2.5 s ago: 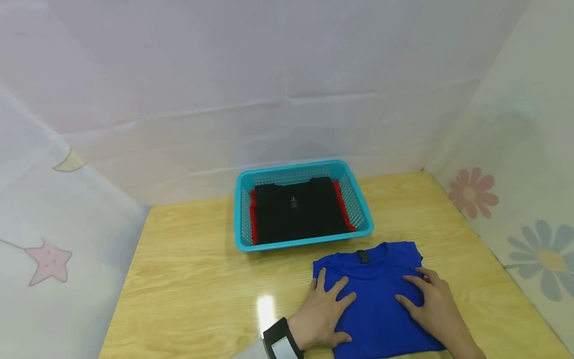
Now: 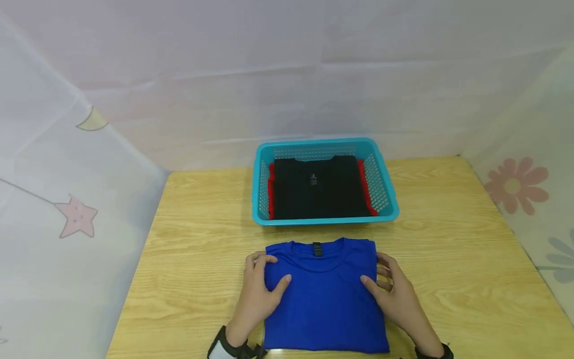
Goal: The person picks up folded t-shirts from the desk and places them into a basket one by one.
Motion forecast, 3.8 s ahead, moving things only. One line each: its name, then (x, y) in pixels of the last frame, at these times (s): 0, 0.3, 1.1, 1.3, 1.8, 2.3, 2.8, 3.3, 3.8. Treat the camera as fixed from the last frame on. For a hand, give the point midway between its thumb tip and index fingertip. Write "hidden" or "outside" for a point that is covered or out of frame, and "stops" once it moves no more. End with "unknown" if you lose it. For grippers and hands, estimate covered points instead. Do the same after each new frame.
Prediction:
folded blue t-shirt: (324, 295) (324, 296) (322, 302) (322, 302) (324, 304) (326, 302) (329, 289) (327, 258) (326, 228)
left hand: (289, 271) (280, 265) (279, 270) (278, 269) (284, 275) (284, 270) (278, 267) (274, 237) (276, 212)
right hand: (376, 264) (375, 263) (366, 273) (365, 274) (367, 274) (374, 269) (382, 255) (384, 224) (379, 201)

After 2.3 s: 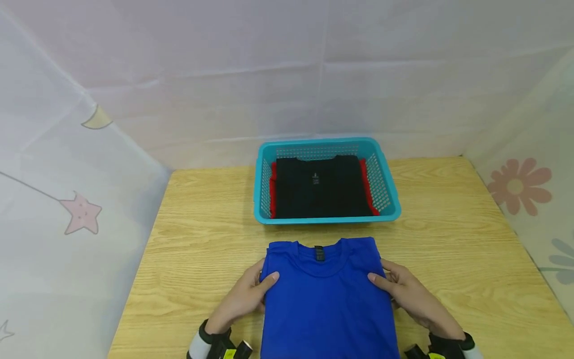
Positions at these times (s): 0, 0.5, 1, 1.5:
folded blue t-shirt: (327, 300) (330, 288) (328, 257) (328, 227)
left hand: (286, 269) (280, 265) (276, 236) (277, 211)
right hand: (375, 268) (383, 254) (385, 223) (381, 201)

